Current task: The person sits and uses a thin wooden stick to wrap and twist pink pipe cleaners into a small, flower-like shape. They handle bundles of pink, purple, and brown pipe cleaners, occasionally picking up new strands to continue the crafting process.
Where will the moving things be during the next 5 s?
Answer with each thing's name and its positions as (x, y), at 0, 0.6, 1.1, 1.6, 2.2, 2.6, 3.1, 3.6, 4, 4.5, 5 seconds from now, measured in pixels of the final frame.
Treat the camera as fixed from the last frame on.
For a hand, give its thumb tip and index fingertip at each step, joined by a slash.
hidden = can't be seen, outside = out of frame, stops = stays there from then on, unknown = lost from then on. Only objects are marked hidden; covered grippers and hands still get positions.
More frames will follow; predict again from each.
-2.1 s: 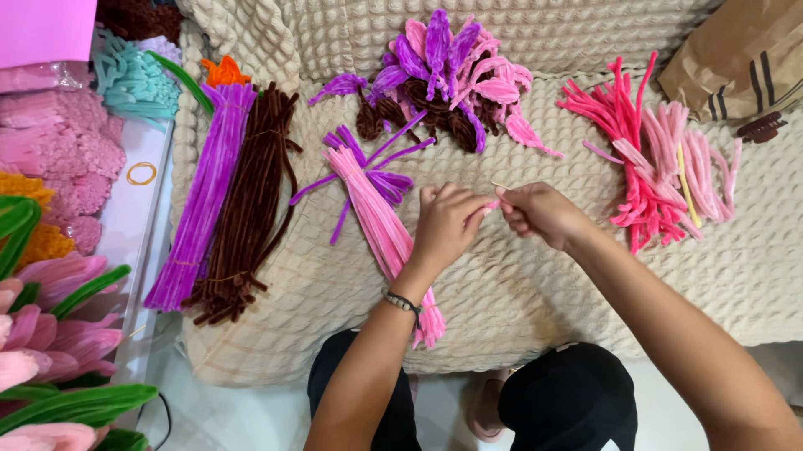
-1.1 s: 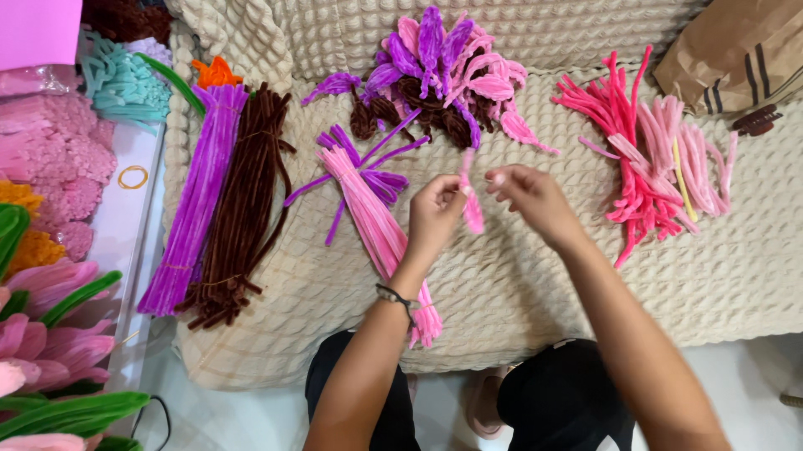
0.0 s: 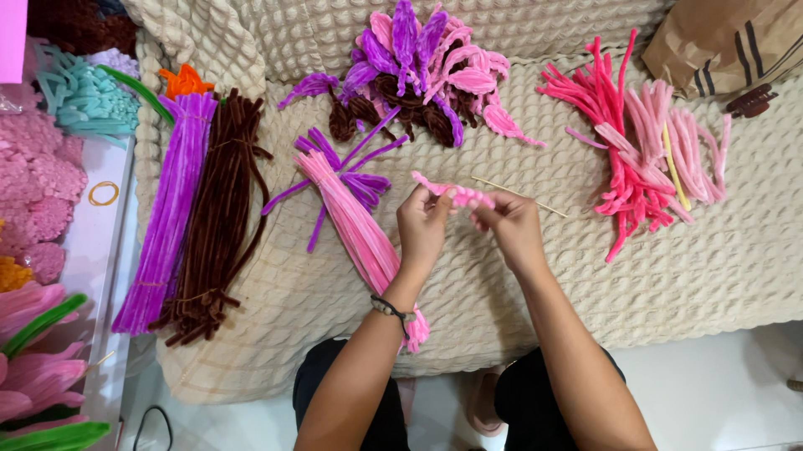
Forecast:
pink pipe cleaner petal: (460, 197) (470, 219) (472, 226) (454, 202) (450, 205) (446, 206) (455, 205) (456, 201) (456, 198) (449, 199) (460, 204)
left hand: (451, 190)/(450, 192) (477, 226)/(478, 222) (481, 236)/(484, 229) (468, 204)/(462, 193) (450, 198)/(445, 210) (446, 193)/(447, 205) (453, 200)/(456, 197) (459, 201)/(456, 196) (451, 201)/(455, 188) (453, 192)/(459, 172) (456, 187)/(475, 175)
right hand: (470, 204)/(471, 207) (468, 197)/(473, 193) (470, 209)/(475, 207) (445, 222)/(446, 233) (438, 225)/(441, 245) (437, 228)/(440, 247) (454, 217)/(452, 234) (454, 213)/(458, 237) (460, 206)/(454, 229) (456, 203)/(452, 229) (461, 211)/(458, 231)

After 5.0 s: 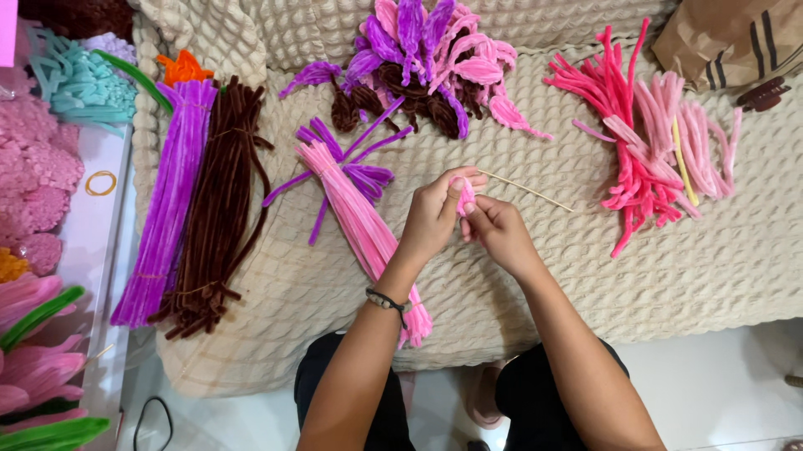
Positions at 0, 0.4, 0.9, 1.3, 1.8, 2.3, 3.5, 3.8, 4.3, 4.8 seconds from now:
pink pipe cleaner petal: (465, 197) (461, 204) (471, 189) (471, 187) (468, 187) (455, 192) (464, 171) (463, 178) (464, 181) (468, 184)
left hand: (462, 179)/(481, 167) (466, 180)/(488, 170) (469, 185)/(488, 184) (471, 192)/(487, 188) (474, 187)/(480, 192) (458, 183)/(469, 188) (471, 183)/(470, 182) (475, 191)/(467, 196) (471, 186)/(470, 177) (473, 189)/(469, 179)
right hand: (466, 203)/(462, 224) (448, 215)/(446, 232) (465, 202)/(462, 220) (477, 202)/(459, 204) (472, 203)/(454, 209) (458, 211)/(452, 230) (473, 201)/(468, 199) (461, 208)/(464, 214) (465, 202)/(469, 199) (468, 202)/(465, 227)

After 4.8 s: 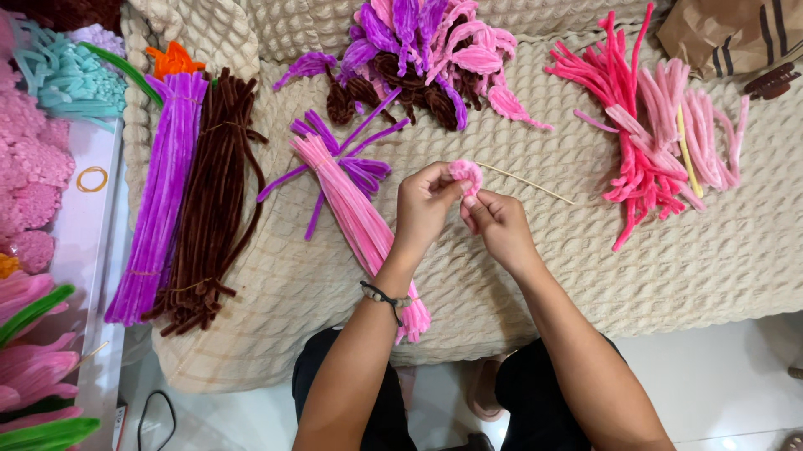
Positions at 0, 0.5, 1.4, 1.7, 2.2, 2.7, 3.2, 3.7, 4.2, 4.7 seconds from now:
pink pipe cleaner petal: (467, 178) (463, 176) (468, 186) (475, 187) (473, 184) (474, 182) (472, 191) (469, 186) (455, 193) (451, 191)
left hand: (471, 183)/(467, 173) (470, 191)/(469, 185) (463, 193)/(465, 182) (467, 194)/(465, 181) (487, 205)/(479, 164) (490, 197)/(484, 163) (483, 195)/(483, 181) (462, 186)/(461, 185) (456, 187)/(456, 184) (448, 169)/(453, 160)
right hand: (466, 196)/(464, 222) (468, 195)/(459, 214) (463, 198)/(468, 186) (466, 199)/(469, 190) (464, 195)/(464, 180) (463, 197)/(467, 180) (465, 197)/(469, 186) (467, 190)/(471, 184) (461, 207)/(459, 199) (453, 212)/(450, 203)

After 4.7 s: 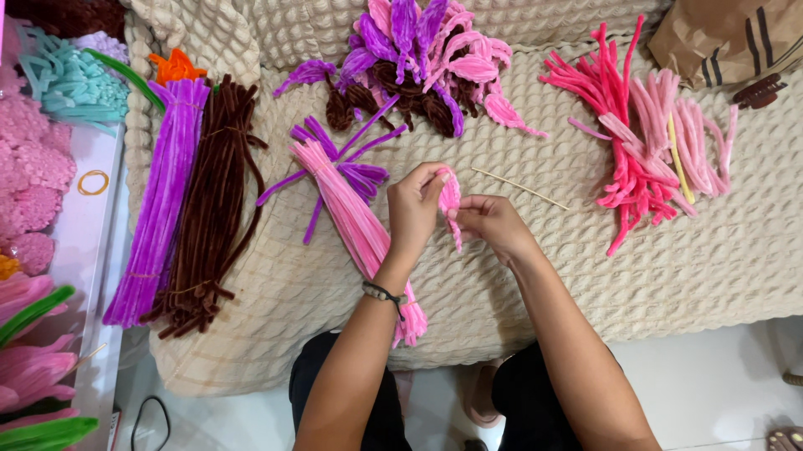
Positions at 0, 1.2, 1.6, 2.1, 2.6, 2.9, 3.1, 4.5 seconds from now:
pink pipe cleaner petal: (449, 197) (445, 179) (455, 169) (448, 181) (442, 177) (485, 47) (478, 32) hidden
bundle of long pink pipe cleaners: (358, 231) (358, 231) (358, 231) (358, 231) (358, 231) (358, 231) (358, 231) (453, 226)
left hand: (446, 175)/(451, 166) (444, 163)/(447, 169) (433, 159)/(440, 155) (444, 166)/(439, 148) (438, 161)/(434, 141) (416, 158)/(408, 135) (415, 153)/(411, 134) (469, 223)/(449, 157)
right hand: (451, 217)/(447, 208) (457, 201)/(454, 200) (467, 195)/(473, 181) (469, 193)/(467, 190) (448, 220)/(445, 207) (472, 80)/(479, 75) (475, 53)/(477, 43) (503, 163)/(504, 144)

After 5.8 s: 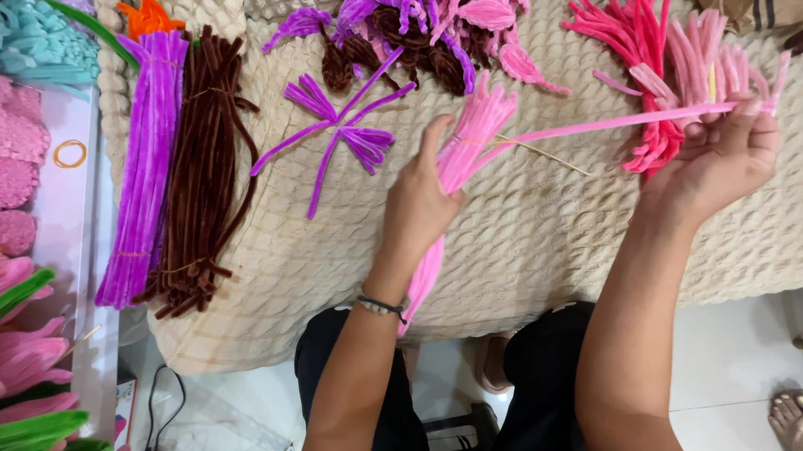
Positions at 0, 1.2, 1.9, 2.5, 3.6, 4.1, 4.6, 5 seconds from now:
bundle of long pink pipe cleaners: (445, 194) (315, 219) stops
pair of pink pipe cleaner strands: (615, 123) (363, 177) (351, 189) (347, 191) (406, 187) (437, 154) stops
left hand: (456, 195)/(448, 120) (349, 118)/(358, 102) (302, 110)/(317, 98) (303, 113)/(319, 106) (393, 115)/(411, 117) (408, 128)/(451, 131) (403, 116)/(430, 114) (424, 134)/(448, 134)
right hand: (759, 102)/(738, 110) (406, 290)/(416, 294) (420, 318)/(429, 318) (414, 336)/(395, 320) (409, 223)/(407, 225) (428, 199)/(425, 214) (437, 194)/(436, 220) (435, 198)/(438, 227)

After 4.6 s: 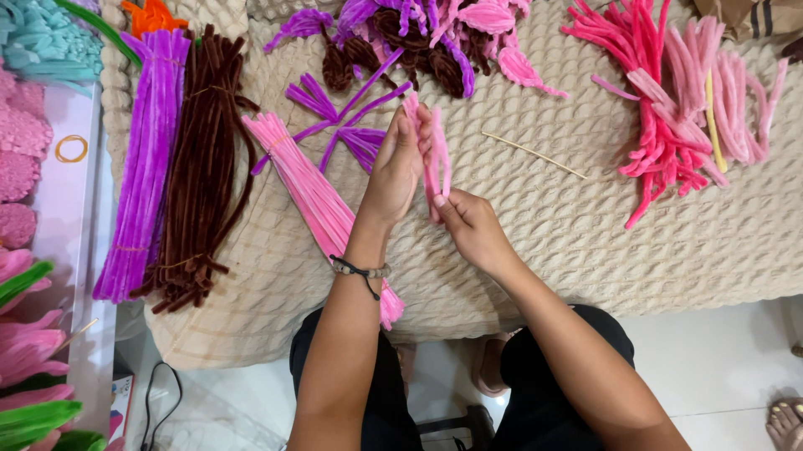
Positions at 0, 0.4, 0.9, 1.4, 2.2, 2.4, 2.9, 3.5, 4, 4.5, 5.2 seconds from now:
pair of pink pipe cleaner strands: (437, 155) (436, 156) (437, 160) (411, 160) (414, 164) (420, 164) (425, 157) (425, 155) (437, 211) (441, 200) (472, 175)
left hand: (402, 119)/(429, 117) (423, 137)/(446, 137) (427, 121)/(440, 136) (368, 112)/(402, 119) (342, 114)/(357, 128) (348, 118)/(366, 133) (346, 122)/(371, 136) (348, 117)/(371, 129) (417, 132)/(421, 146) (415, 125)/(428, 147) (472, 162)/(485, 177)
right hand: (435, 197)/(434, 223) (434, 201)/(436, 230) (434, 199)/(431, 227) (423, 205)/(423, 211) (456, 191)/(452, 189) (464, 195)/(465, 186) (476, 182)/(480, 173) (479, 180)/(483, 175) (449, 212)/(432, 211) (444, 207)/(436, 207) (460, 197)/(456, 197)

